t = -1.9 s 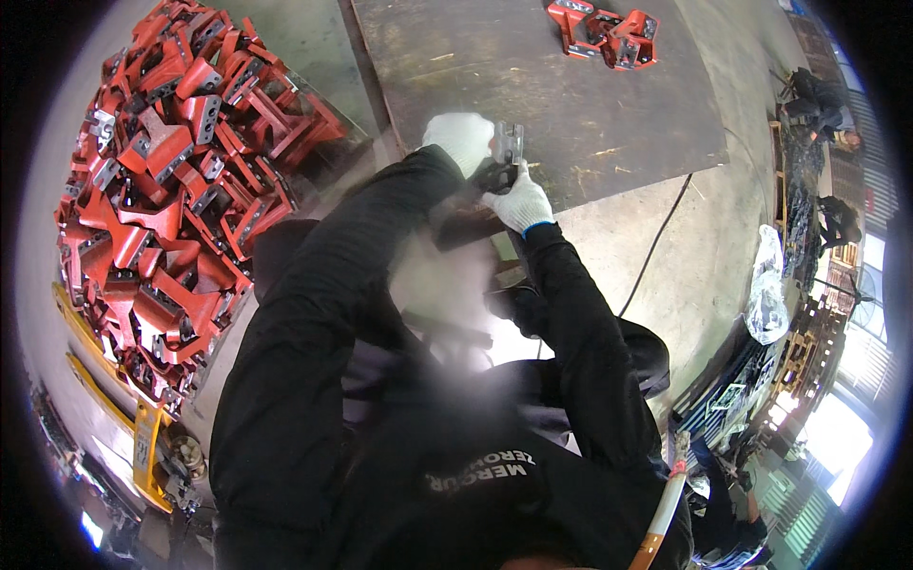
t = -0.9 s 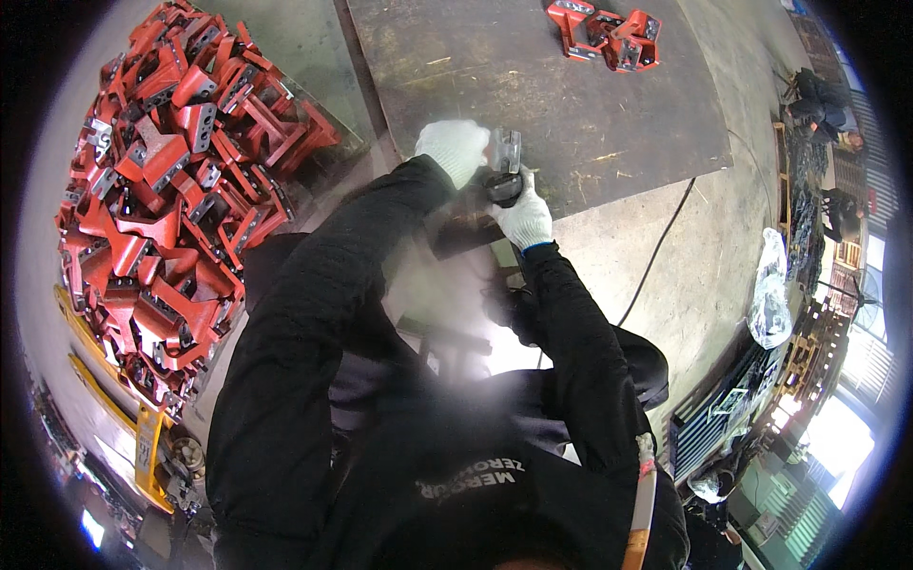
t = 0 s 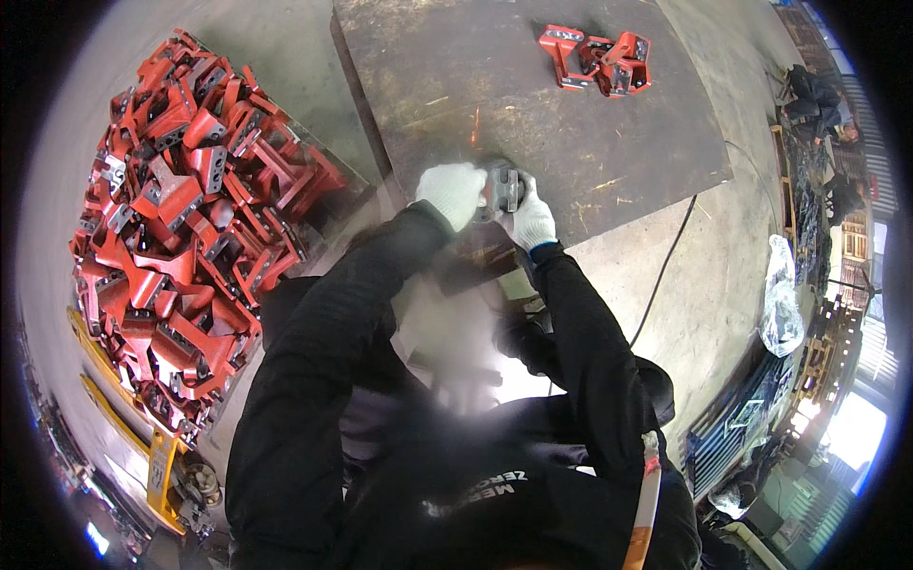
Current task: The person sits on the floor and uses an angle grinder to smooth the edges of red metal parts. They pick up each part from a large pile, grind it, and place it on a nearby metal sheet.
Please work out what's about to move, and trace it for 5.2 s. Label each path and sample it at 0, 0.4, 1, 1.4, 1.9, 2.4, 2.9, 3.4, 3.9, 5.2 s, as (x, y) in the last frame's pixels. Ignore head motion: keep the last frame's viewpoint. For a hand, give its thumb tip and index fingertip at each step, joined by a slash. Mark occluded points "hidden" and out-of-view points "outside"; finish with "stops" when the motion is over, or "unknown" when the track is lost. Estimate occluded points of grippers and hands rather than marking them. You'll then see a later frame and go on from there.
black angle grinder: (509, 211) (509, 230) (586, 258) (641, 273) (655, 267) (637, 254) (620, 249) (603, 251) (595, 263) (570, 266)
red metal bracket: (482, 197) (483, 195) (465, 192) (458, 182) (572, 53) stops
red metal bracket: (170, 194) (170, 194) (170, 194) (170, 194) (170, 194) (176, 183) (165, 166) (317, 91) (500, 157) (489, 141)
left hand: (481, 200)/(472, 183) (480, 199)/(471, 182) (464, 200)/(454, 161) (487, 180)/(471, 157) (525, 77)/(504, 36) (189, 179)/(161, 202) (167, 180)/(169, 193) (287, 158)/(301, 131) (451, 180)/(451, 149) (441, 153)/(442, 124)
right hand: (492, 204)/(524, 174) (500, 240)/(523, 201) (598, 211)/(616, 214) (687, 229)/(667, 227) (700, 226)/(680, 221) (672, 208)/(659, 210) (658, 199)/(647, 197) (630, 204)/(639, 202) (611, 218)/(610, 198) (561, 236)/(583, 194)

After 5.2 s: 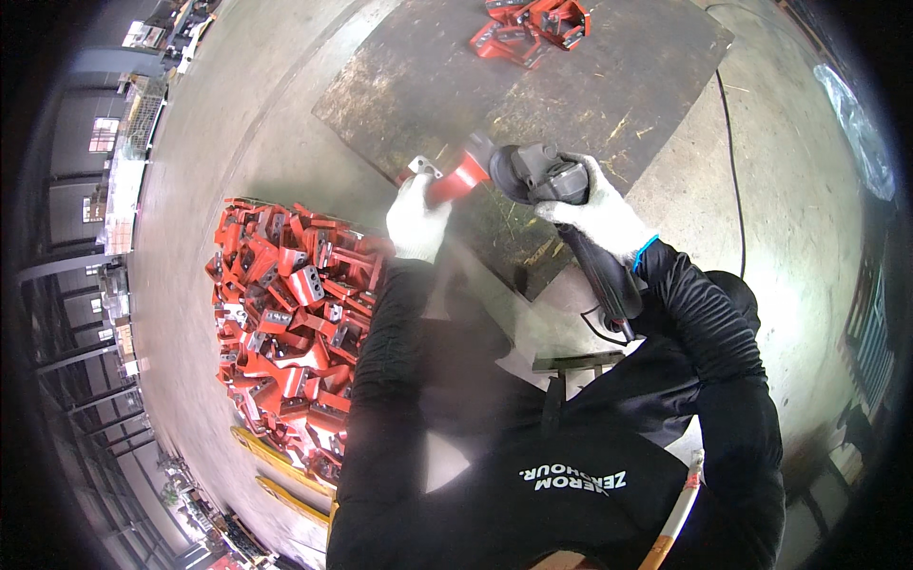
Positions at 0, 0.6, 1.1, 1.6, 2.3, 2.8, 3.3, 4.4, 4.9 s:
black angle grinder: (578, 228) (580, 231) (580, 235) (576, 228) (578, 231) (579, 232) (582, 236) (580, 211) (558, 182)
red metal bracket: (452, 174) (453, 174) (453, 170) (456, 178) (458, 182) (459, 181) (449, 170) (490, 199) (493, 188)
left hand: (442, 197)/(428, 178) (449, 195)/(430, 175) (449, 187)/(427, 173) (449, 201)/(434, 176) (449, 202)/(440, 181) (448, 201)/(437, 178) (438, 190)/(420, 171) (474, 211)/(480, 199) (471, 200)/(493, 189)
right hand: (543, 210)/(560, 160) (542, 212)/(561, 164) (542, 218)/(557, 170) (537, 207)/(559, 160) (543, 212)/(560, 161) (544, 209)/(562, 160) (555, 200)/(565, 182) (551, 181)/(574, 141) (553, 198)/(561, 140)

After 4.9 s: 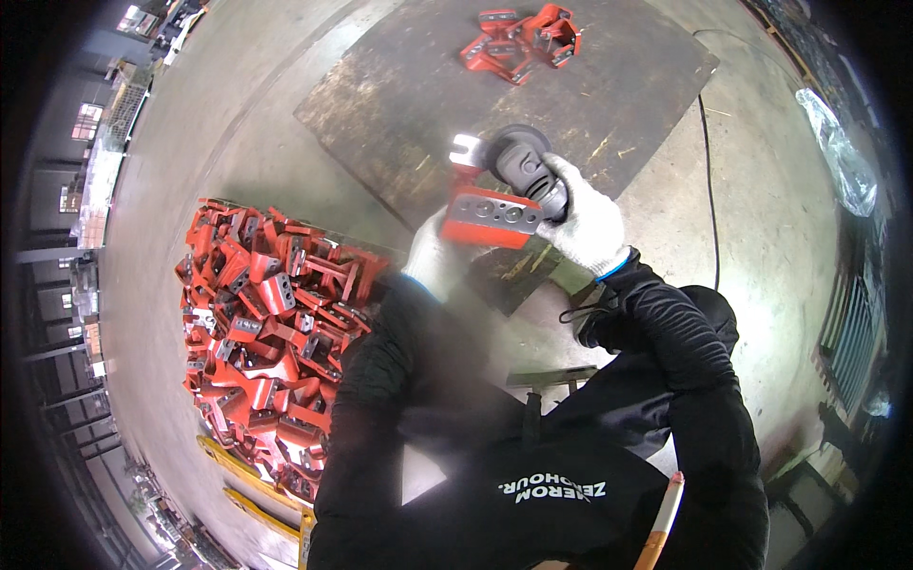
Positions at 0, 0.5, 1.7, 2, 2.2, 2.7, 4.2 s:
black angle grinder: (545, 197) (530, 189) (537, 195) (538, 195) (537, 195) (552, 196) (556, 243)
red metal bracket: (482, 199) (500, 210) (483, 203) (480, 200) (486, 202) (476, 195) (445, 196)
left hand: (456, 211)/(477, 202) (486, 227)/(493, 209) (469, 225)/(485, 207) (456, 212)/(475, 201) (457, 214)/(476, 202) (456, 211)/(474, 201) (415, 194)/(430, 192)
right hand: (539, 213)/(551, 155) (545, 206)/(536, 156) (541, 220)/(543, 161) (538, 222)/(543, 162) (536, 220)/(540, 161) (549, 214)/(555, 156) (531, 233)/(542, 176)

